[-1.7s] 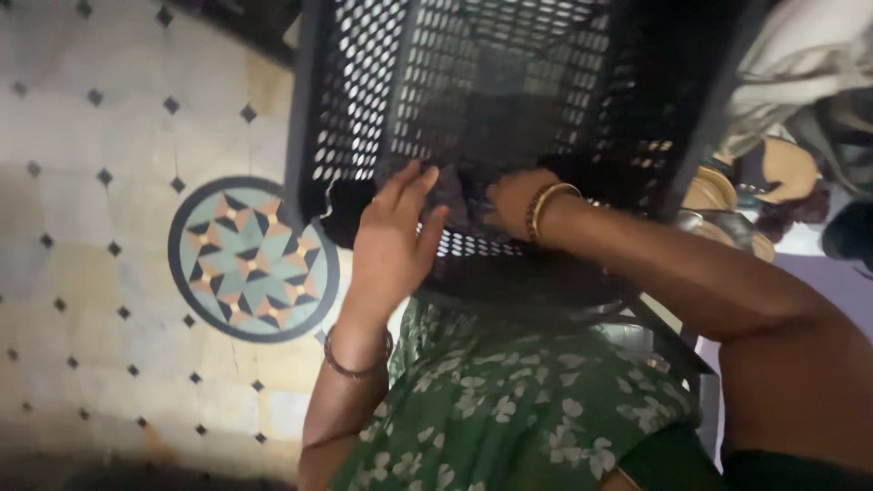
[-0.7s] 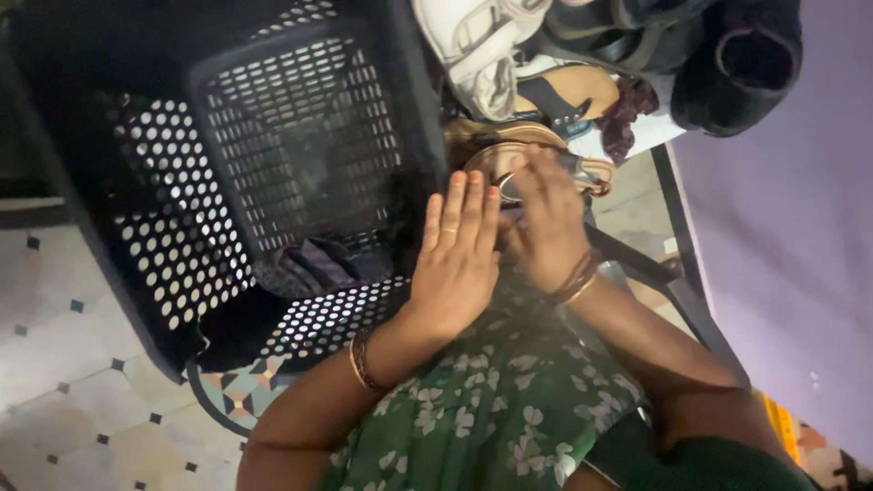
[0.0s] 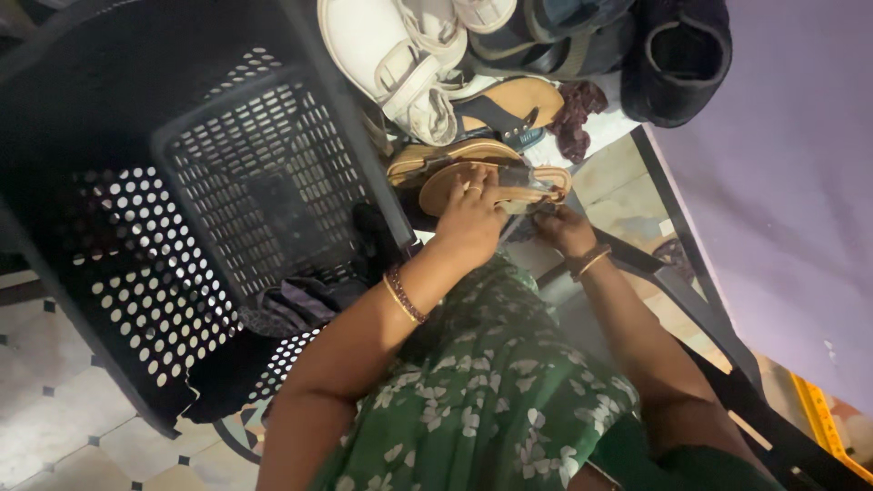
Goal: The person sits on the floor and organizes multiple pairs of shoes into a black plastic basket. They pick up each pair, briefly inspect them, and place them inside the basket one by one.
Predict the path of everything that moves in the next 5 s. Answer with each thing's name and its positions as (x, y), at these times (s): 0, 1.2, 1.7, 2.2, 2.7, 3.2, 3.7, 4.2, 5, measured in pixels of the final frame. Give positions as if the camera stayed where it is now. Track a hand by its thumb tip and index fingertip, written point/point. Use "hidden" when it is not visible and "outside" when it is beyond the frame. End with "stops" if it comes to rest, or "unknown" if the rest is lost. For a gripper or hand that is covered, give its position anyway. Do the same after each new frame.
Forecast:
gray-purple strappy sandal: (524, 225) (622, 207) (642, 176) (716, 156) (673, 152) (588, 183) (156, 272) (122, 306) (259, 249)
tan sandal with silver straps: (499, 187) (513, 171) (503, 190) (504, 167) (493, 154) (461, 170) stops
left hand: (497, 221)/(494, 209) (479, 190)/(484, 158) (484, 184)/(480, 168) (469, 181)/(464, 171) (461, 153)/(456, 144) (455, 182)/(442, 150) (313, 274)/(306, 245) (186, 334)/(163, 324) (196, 338)/(187, 328)
right hand: (545, 220)/(540, 213) (708, 183)/(706, 174) (733, 170)/(737, 156) (852, 177)/(840, 165) (785, 171)/(789, 161) (732, 133)/(724, 120) (396, 146)/(392, 107) (276, 245)/(271, 218) (332, 213)/(325, 190)

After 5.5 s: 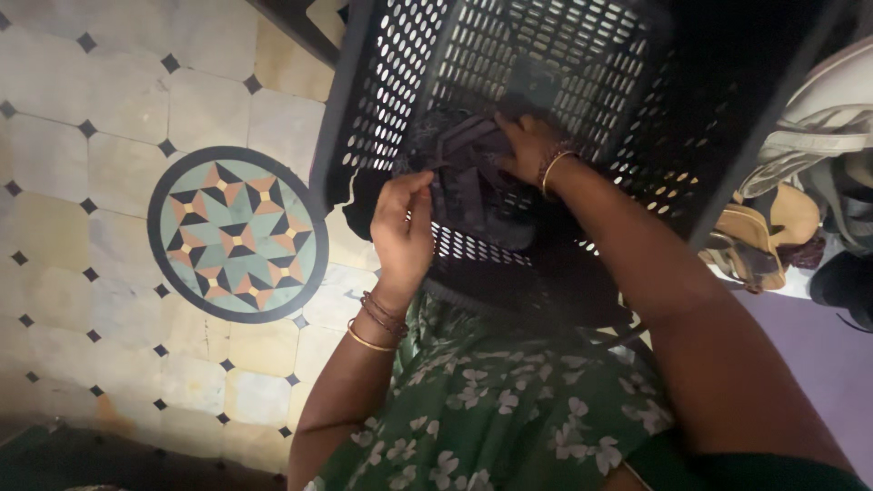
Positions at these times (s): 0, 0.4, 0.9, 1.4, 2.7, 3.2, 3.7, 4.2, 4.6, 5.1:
left hand: (421, 190)/(425, 177) (402, 185)/(405, 171) (398, 183)/(404, 170) (402, 183)/(408, 172) (401, 183)/(406, 172) (403, 185)/(408, 174) (404, 183)/(410, 173) (401, 186)/(407, 173) (403, 184)/(409, 171) (481, 229)/(466, 168)
right hand: (500, 164)/(502, 119) (517, 197)/(514, 122) (517, 192)/(510, 119) (512, 189)/(503, 117) (500, 233)/(519, 198) (525, 189)/(510, 124) (522, 191)/(506, 124) (528, 238)/(526, 222) (520, 242)/(519, 212) (516, 229)/(523, 176)

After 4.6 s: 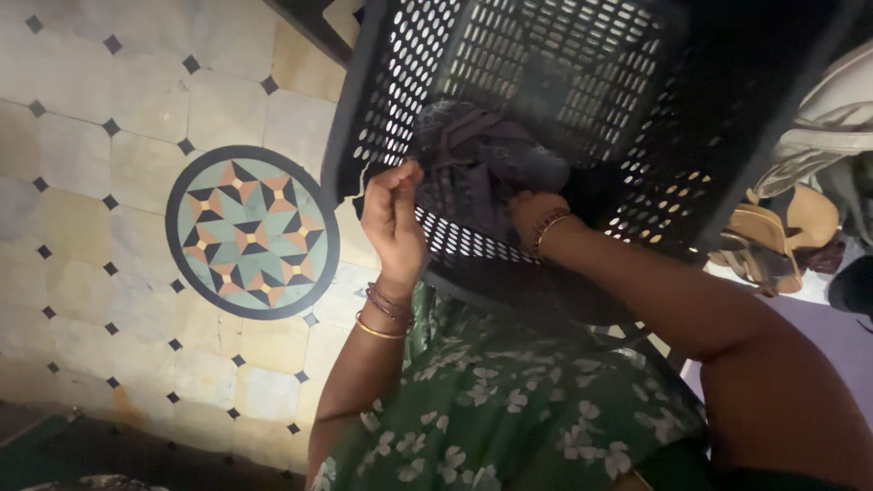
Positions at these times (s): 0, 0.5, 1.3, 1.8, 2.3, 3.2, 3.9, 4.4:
tan sandal with silver straps: (754, 248) (754, 248) (754, 248) (754, 248) (718, 238) (830, 272) (860, 262) (684, 214)
left hand: (405, 182)/(411, 169) (484, 226)/(467, 164) (610, 265)/(638, 203) (652, 276)/(701, 220) (656, 271)/(691, 226) (695, 263)/(722, 208) (678, 257)/(690, 207) (562, 198)/(562, 161)
right hand: (528, 239)/(526, 209) (521, 226)/(528, 172) (623, 247)/(653, 195) (680, 260)/(718, 216) (667, 226)/(712, 190) (832, 279)/(865, 275) (864, 295)/outside (744, 278)/outside

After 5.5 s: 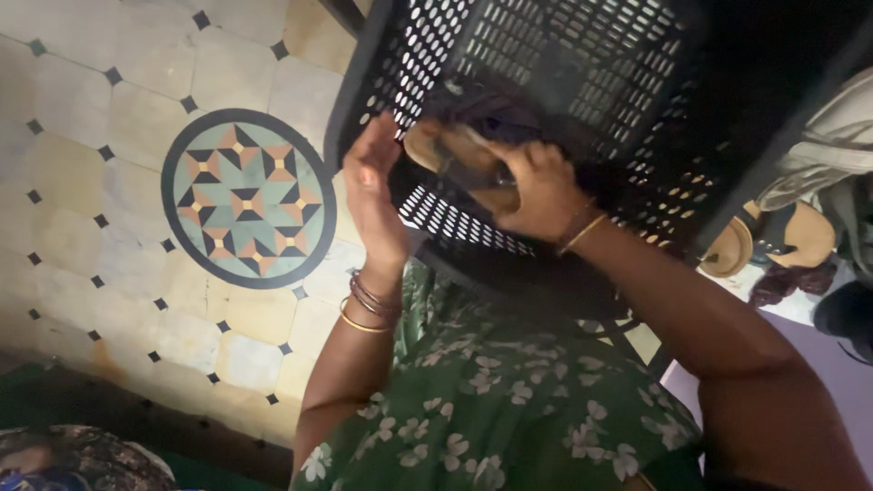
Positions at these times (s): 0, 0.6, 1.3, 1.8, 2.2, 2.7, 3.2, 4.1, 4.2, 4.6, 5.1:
tan sandal with silver straps: (471, 166) (458, 174) (456, 179) (468, 183) (459, 193) stops
tan sandal with silver straps: (726, 247) (726, 247) (726, 247) (726, 247) (726, 247) (726, 247) (726, 247) (730, 241) (747, 255) (822, 295) (725, 224)
left hand: (365, 173)/(376, 122) (387, 175)/(402, 139) (385, 177)/(405, 139) (379, 173)/(398, 125) (510, 208)/(490, 144) (625, 280)/(690, 224) (660, 290)/(713, 234) (684, 279)/(722, 232) (688, 271)/(724, 223) (720, 282)/(743, 201) (621, 186)/(613, 140)
right hand: (501, 219)/(501, 147) (474, 224)/(475, 172) (467, 214)/(471, 172) (508, 214)/(497, 173) (510, 217)/(514, 184) (616, 242)/(647, 191) (682, 244)/(722, 216) (701, 242)/(722, 237) (726, 250)/(740, 245) (806, 293)/(815, 281) (717, 249)/(759, 203)

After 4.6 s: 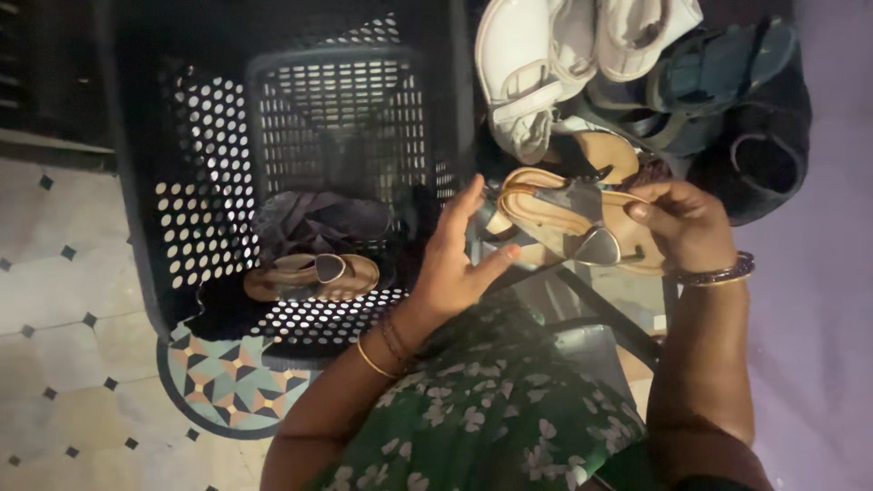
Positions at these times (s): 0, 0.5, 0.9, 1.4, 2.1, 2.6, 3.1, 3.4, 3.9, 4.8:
tan sandal with silver straps: (584, 221) (413, 228) (285, 247) (295, 210) (312, 216) (322, 212) (297, 232) stops
left hand: (512, 250)/(477, 182) (395, 216)/(376, 182) (277, 233)/(275, 208) (269, 271)/(239, 252) (248, 272)/(243, 251) (232, 267)/(243, 246) (288, 273)/(244, 244) (347, 273)/(318, 230) (434, 262)/(425, 218) (508, 236)/(509, 193)
right hand: (631, 207)/(634, 193) (502, 222)/(504, 171) (394, 259)/(330, 186) (362, 227)/(309, 171) (365, 232)/(324, 183) (367, 220)/(325, 182) (341, 248)/(323, 191) (356, 266)/(342, 210) (438, 249)/(436, 199) (514, 242)/(525, 223)

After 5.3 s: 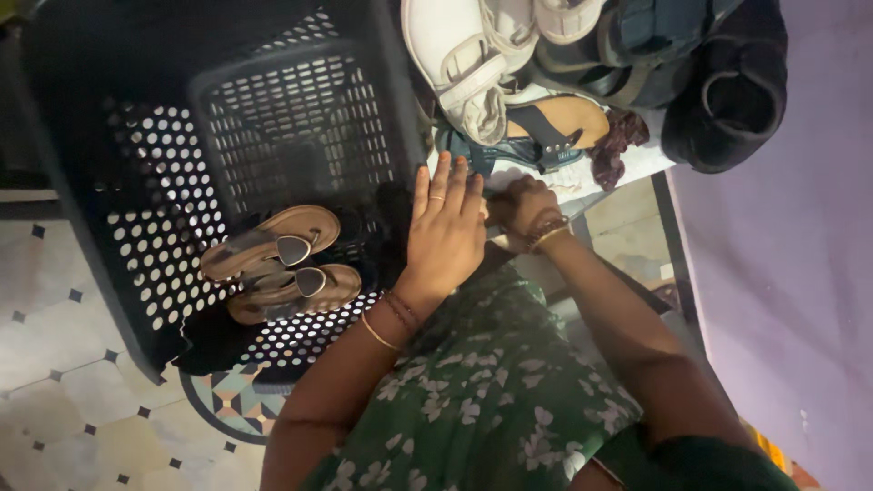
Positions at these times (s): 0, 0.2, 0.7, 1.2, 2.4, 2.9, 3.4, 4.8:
tan sandal with navy straps: (501, 210) (507, 214) (532, 204) (484, 227) (570, 189) (503, 192) (525, 190) hidden
black lace-up shoe: (730, 93) (730, 93) (730, 93) (730, 93) (730, 93) (730, 93) (742, 79) (529, 79)
left hand: (482, 215)/(476, 175) (481, 215)/(476, 174) (479, 204)/(438, 146) (433, 203)/(428, 174) (449, 209)/(448, 175) (547, 209)/(552, 197) (643, 189)/(650, 173) (500, 208)/(433, 104)
right hand: (489, 205)/(507, 199) (515, 217)/(524, 200) (557, 195)/(556, 192) (508, 229)/(519, 191) (597, 223)/(599, 172) (534, 213)/(523, 178) (709, 157)/(769, 110) (559, 211)/(608, 201)

